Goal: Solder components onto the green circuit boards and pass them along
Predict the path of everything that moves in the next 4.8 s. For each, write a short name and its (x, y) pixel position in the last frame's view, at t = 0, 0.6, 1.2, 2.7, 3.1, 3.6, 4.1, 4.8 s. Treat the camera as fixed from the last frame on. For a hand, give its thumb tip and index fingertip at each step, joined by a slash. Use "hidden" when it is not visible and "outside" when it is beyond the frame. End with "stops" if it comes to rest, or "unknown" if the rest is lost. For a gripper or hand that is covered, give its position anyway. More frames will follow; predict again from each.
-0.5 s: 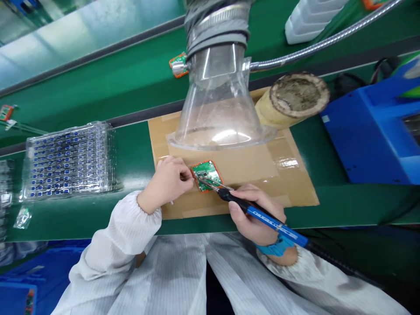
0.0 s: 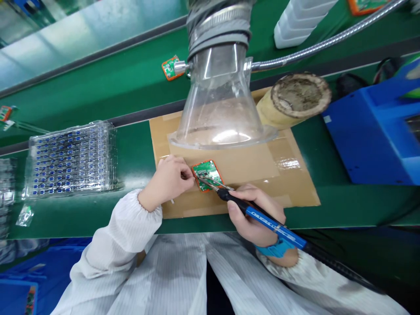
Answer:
blue soldering iron: (253, 211) (255, 212) (277, 201) (275, 200) (247, 199) (217, 203) (220, 203) (231, 203)
green circuit board with orange rim: (207, 175) (209, 176) (210, 176) (7, 110) stops
green circuit board with orange rim: (172, 68) (172, 68) (172, 68) (141, 119) (189, 186) (188, 188) (190, 190) (193, 188)
left hand: (190, 178)/(190, 185) (190, 178)/(189, 185) (190, 177)/(188, 184) (134, 121)/(128, 127) (177, 179)/(172, 181) (76, 153)/(79, 149) (72, 145)/(75, 148) (198, 197)/(193, 197)
right hand: (228, 201)/(228, 197) (230, 202)/(231, 197) (250, 192)/(250, 187) (255, 191)/(254, 189) (225, 194)/(228, 179) (203, 202)/(201, 180) (205, 198)/(206, 180) (204, 198)/(213, 181)

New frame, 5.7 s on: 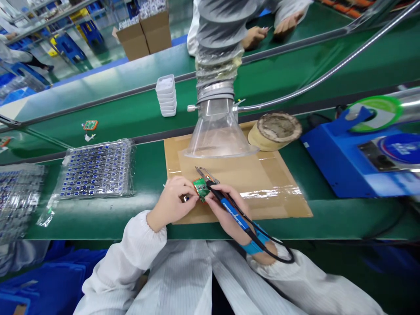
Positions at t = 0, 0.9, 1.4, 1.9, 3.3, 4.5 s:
blue soldering iron: (228, 206) (244, 215) (243, 215) (244, 217) (329, 190) (296, 187)
green circuit board with orange rim: (263, 80) (263, 80) (263, 80) (263, 80) hidden (145, 112)
right hand: (208, 198)/(211, 188) (225, 206)/(224, 203) (225, 206)/(224, 205) (226, 206)/(225, 204) (301, 182)/(321, 171) (284, 186)/(287, 179)

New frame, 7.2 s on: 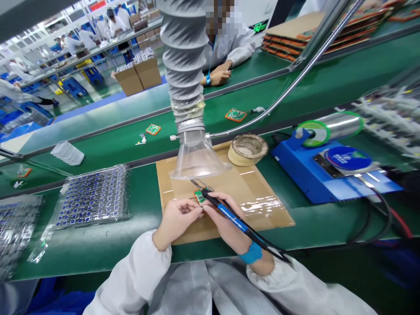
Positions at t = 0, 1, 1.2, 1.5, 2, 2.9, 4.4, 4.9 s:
blue soldering iron: (222, 208) (242, 220) (240, 221) (242, 222) (241, 222) (241, 222) hidden hidden
green circuit board with orange rim: (201, 197) (209, 204) (210, 204) (211, 205) (212, 206) (210, 205) (127, 145) (127, 145)
green circuit board with orange rim: (236, 115) (236, 115) (236, 115) (236, 115) (236, 115) hidden (171, 135) (168, 141)
left hand: (206, 210)/(202, 212) (193, 201)/(192, 206) (193, 201)/(192, 207) (192, 201)/(192, 207) (192, 201)/(191, 206) (192, 201)/(191, 206) (165, 145)/(167, 139) (172, 149)/(170, 147)
right hand: (205, 204)/(209, 197) (226, 213)/(226, 210) stops

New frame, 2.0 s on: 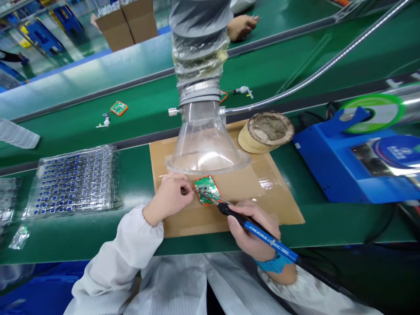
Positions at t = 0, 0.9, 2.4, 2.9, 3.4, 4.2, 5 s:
blue soldering iron: (249, 225) (249, 225) hidden hidden (270, 199) (220, 206) (216, 208)
green circuit board with orange rim: (207, 190) (206, 189) (28, 143) stops
green circuit board with orange rim: (223, 96) hidden (163, 102) (158, 115) (174, 208) (196, 205) (193, 208)
left hand: (190, 192)/(188, 199) (189, 192)/(188, 199) (159, 122)/(161, 114) (167, 128)/(165, 125) (167, 194)/(170, 192) (192, 211)/(186, 205) (173, 202)/(176, 194)

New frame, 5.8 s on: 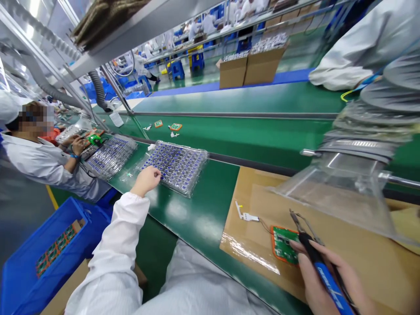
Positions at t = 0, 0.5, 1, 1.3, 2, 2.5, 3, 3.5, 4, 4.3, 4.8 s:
blue soldering iron: (322, 270) (319, 267) (317, 265) (339, 279) (333, 269) (331, 267) (326, 268) outside (368, 309) (361, 308) (363, 311)
green circuit board with orange rim: (285, 244) (285, 244) (284, 243) (291, 239) (295, 234) (293, 231) (294, 232) (288, 238) stops
small blue component: (159, 177) (161, 178) (182, 180) (254, 227) hidden hidden hidden hidden hidden hidden hidden
left hand: (157, 176)/(159, 179) (163, 181)/(161, 182) (180, 180)/(178, 183) (258, 221)/(249, 221) (286, 246)/(284, 250) (285, 242)/(282, 246) (283, 240)/(281, 245) (267, 228)/(265, 233) stops

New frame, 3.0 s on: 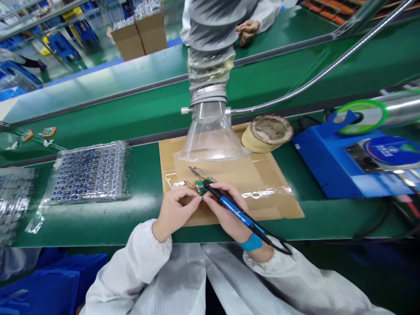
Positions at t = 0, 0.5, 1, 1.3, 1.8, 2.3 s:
blue soldering iron: (225, 201) (257, 212) (248, 212) (246, 215) (246, 217) (267, 211)
left hand: (200, 197)/(200, 202) (193, 190)/(193, 195) stops
right hand: (204, 197)/(210, 188) (236, 204)/(235, 198) (227, 205)/(228, 202) (226, 207)/(226, 205) (225, 208)/(226, 205) (245, 200)/(246, 199)

